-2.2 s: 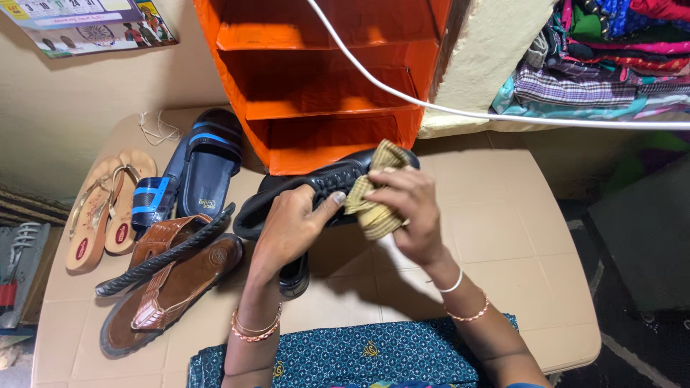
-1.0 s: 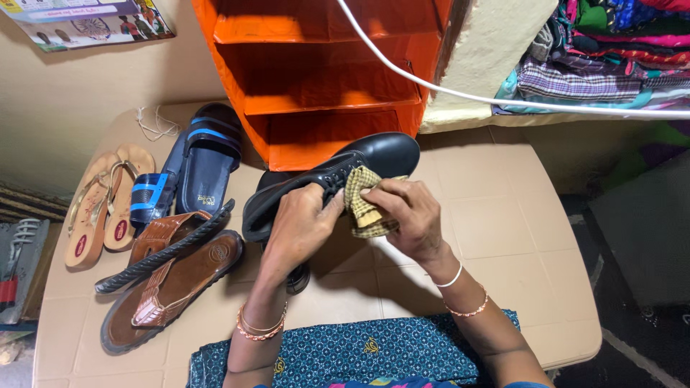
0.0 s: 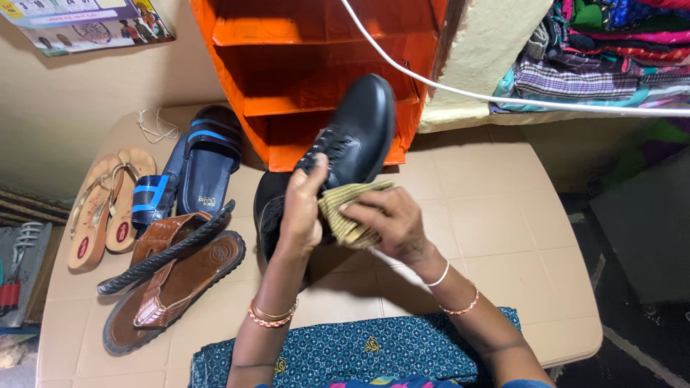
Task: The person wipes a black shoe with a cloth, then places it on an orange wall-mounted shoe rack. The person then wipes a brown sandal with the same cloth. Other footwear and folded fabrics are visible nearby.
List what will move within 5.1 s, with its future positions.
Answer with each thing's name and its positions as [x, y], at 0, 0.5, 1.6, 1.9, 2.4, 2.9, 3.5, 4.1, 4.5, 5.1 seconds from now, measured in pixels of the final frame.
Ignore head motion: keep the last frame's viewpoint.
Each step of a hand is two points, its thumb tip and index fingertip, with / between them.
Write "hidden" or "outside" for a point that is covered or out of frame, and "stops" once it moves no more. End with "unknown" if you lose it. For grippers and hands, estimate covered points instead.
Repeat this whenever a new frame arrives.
black lace-up shoe: [343, 151] [367, 192] [340, 223] [335, 224] [328, 229] [334, 231] [334, 231] [353, 229] [356, 241] outside
black lace-up shoe: [271, 216] [271, 216] [271, 216] [271, 216] [271, 216] [271, 216] [271, 216] [294, 228] [280, 261] outside
yellow checked cloth: [349, 212] [400, 186] [402, 204] [407, 225] [417, 225] [418, 229] [458, 225] stops
left hand: [321, 153]/[338, 155] [401, 195]/[382, 212] [349, 219]/[350, 221] [340, 221]/[345, 220] [346, 225]/[349, 226] [333, 268]/[322, 231] [329, 296]/[312, 238] [323, 285]/[314, 260] [306, 288]/[286, 256] outside
right hand: [343, 228]/[347, 208] [399, 181]/[394, 165] [425, 203]/[400, 185] [428, 224]/[404, 208] [434, 232]/[418, 211] [435, 236]/[418, 213] [415, 265]/[405, 220] [360, 308]/[367, 256] [382, 289]/[390, 256] [364, 30]/outside

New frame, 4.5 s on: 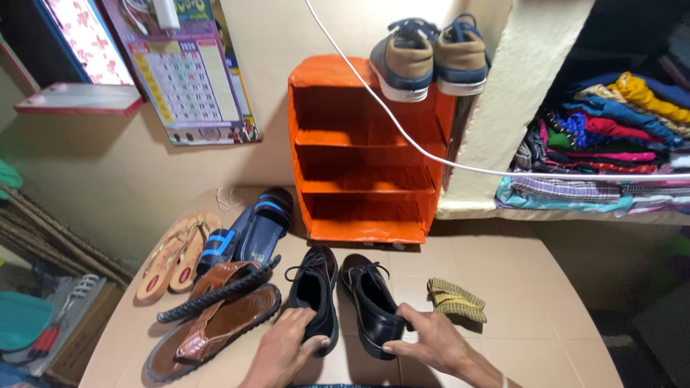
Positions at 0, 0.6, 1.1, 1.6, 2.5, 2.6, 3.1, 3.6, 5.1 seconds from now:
black lace-up shoe: [370, 302] [360, 76] [354, 39] [349, 49] [350, 55] [355, 70] stops
black lace-up shoe: [314, 293] [281, 75] [310, 23] [311, 54] [308, 59] [308, 65] [300, 63] [305, 61] [304, 74]
left hand: [324, 340]/[311, 311] [295, 135]/[285, 104] [320, 63]/[312, 26] [319, 76]/[315, 48] [327, 96]/[272, 42] [330, 112]/[280, 41] [357, 112]/[334, 38] [357, 103]/[345, 41] [339, 102]/[337, 48]
right hand: [389, 350]/[398, 323] [381, 155]/[396, 98] [348, 73]/[369, 40] [349, 73]/[363, 39] [344, 80]/[356, 35] [364, 64]/[380, 25] [389, 129]/[397, 55] [392, 99]/[388, 60] unknown

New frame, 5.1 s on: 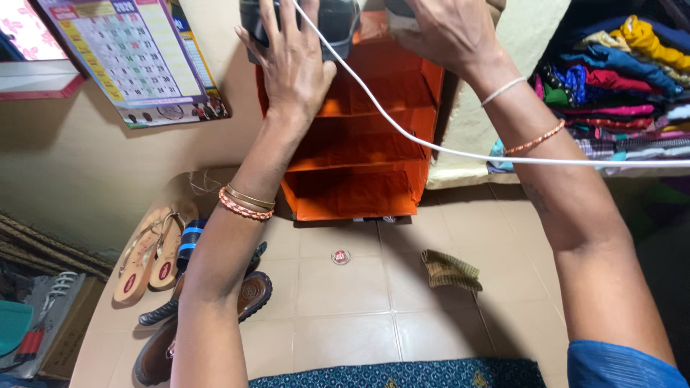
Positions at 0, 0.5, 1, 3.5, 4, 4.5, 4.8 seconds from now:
black lace-up shoe: [270, 24] [275, 22] [282, 41] [282, 41] [282, 41] [276, 49] [274, 51]
tan and navy sneaker: hidden [394, 25] [411, 36] [406, 43] [392, 46] stops
tan and navy sneaker: [494, 9] [494, 9] hidden [449, 44] [459, 42] [434, 45] [431, 49]
left hand: [315, 58]/outside [339, 63]/outside [393, 70]/[418, 9] [391, 76]/[401, 12] [282, 30]/[235, 0] [257, 35]/[228, 13] [254, 35]/[229, 16]

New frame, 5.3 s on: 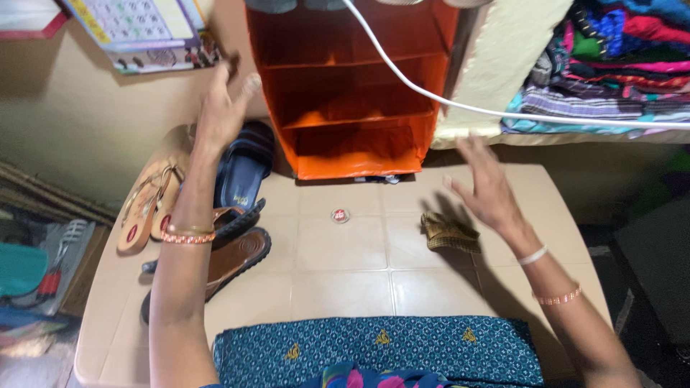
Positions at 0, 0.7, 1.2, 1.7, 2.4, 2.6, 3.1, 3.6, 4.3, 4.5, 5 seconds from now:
yellow checked cloth: [448, 232] [448, 232] [448, 232] [448, 232] [448, 232] [432, 224] [440, 214] [347, 226] [337, 212] [350, 199] [355, 182]
brown leather sandal: [221, 226] [221, 226] [232, 216] [291, 153] [359, 231] [363, 227] [357, 239] [353, 226] [341, 221] [341, 207] [338, 183]
left hand: [255, 82]/[232, 60] [250, 159]/[231, 145] [245, 201]/[231, 194] [219, 188]/[224, 170] [348, 207]/[343, 209] [342, 218]/[335, 214] [368, 273]/[362, 249] [343, 262]/[314, 219] [345, 250]/[333, 212] [352, 238]/[336, 198] [347, 225]/[332, 186]
right hand: [446, 182]/[461, 137] [425, 250]/[432, 215] [426, 249]/[432, 217] [428, 250]/[432, 216] [431, 247]/[431, 216] [430, 246]/[429, 216] [440, 223]/[437, 209] [340, 252]/[325, 233] [348, 230]/[339, 210] [359, 218]/[353, 204] [364, 206]/[358, 192]

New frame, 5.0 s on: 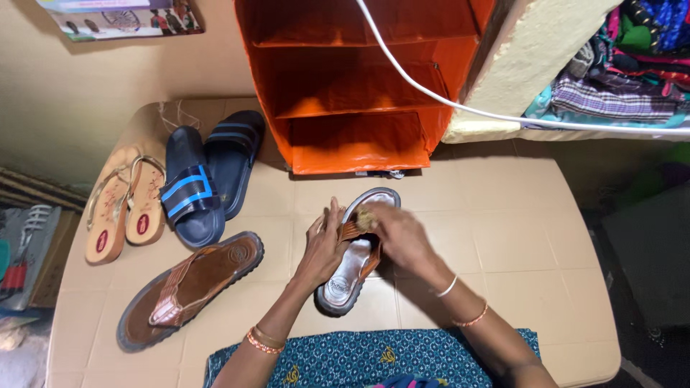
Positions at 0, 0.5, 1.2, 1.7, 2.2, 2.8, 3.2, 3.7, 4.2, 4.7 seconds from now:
yellow checked cloth: [367, 220] [365, 217] [373, 220] [375, 213] [376, 217] [392, 223] [403, 223] [412, 225] [409, 233] [409, 234]
brown leather sandal: [356, 250] [355, 237] [350, 223] [359, 219] [362, 215] [378, 220] [381, 220] [385, 221] stops
left hand: [347, 242]/[330, 198] [352, 241]/[316, 188] [353, 250]/[322, 209] [355, 246]/[347, 217] [352, 251]/[342, 217] [356, 259]/[359, 222] [361, 260]/[362, 223] [361, 263]/[366, 225] [364, 263]/[368, 226] [370, 261]/[369, 227]
right hand: [369, 226]/[362, 209] [354, 239]/[341, 219] [369, 240]/[376, 213] [380, 226]/[365, 201] [376, 229]/[364, 210] [392, 234]/[381, 228] [399, 226]/[399, 223] [403, 232]/[403, 231] [405, 229]/[401, 225] [403, 238]/[397, 232]

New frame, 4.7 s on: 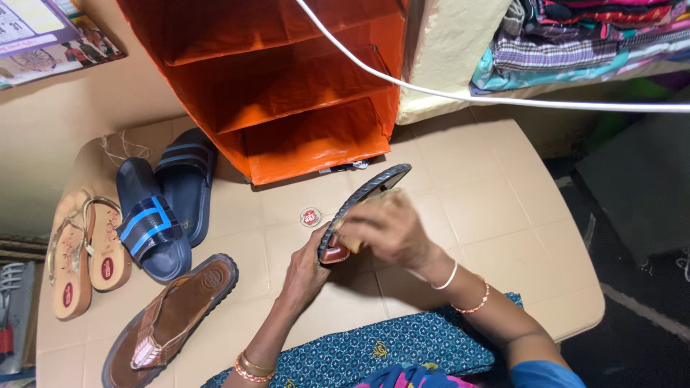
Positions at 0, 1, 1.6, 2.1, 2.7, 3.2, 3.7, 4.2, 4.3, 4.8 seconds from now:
yellow checked cloth: [361, 224] [367, 195] [387, 178] [315, 246] [312, 241] [318, 245] [321, 236] [310, 203] [319, 201] [287, 203]
brown leather sandal: [349, 216] [326, 212] [327, 212] [271, 197] [284, 193] [308, 192] [313, 195] [289, 195] [302, 196] [308, 195]
left hand: [337, 256]/[330, 221] [334, 249]/[315, 223] [332, 247]/[311, 218] [294, 231]/[287, 211] [316, 256]/[282, 220] [326, 260]/[301, 222] [325, 259]/[303, 225] [308, 262]/[288, 220] [310, 265]/[296, 224] [318, 270]/[294, 226]
right hand: [354, 230]/[345, 225] [379, 205]/[372, 185] [385, 183]/[388, 170] [334, 250]/[319, 236] [308, 280]/[304, 236] [315, 266]/[315, 227] [332, 243]/[332, 228] [311, 273]/[304, 227] [312, 276]/[305, 217] [314, 292]/[303, 228]

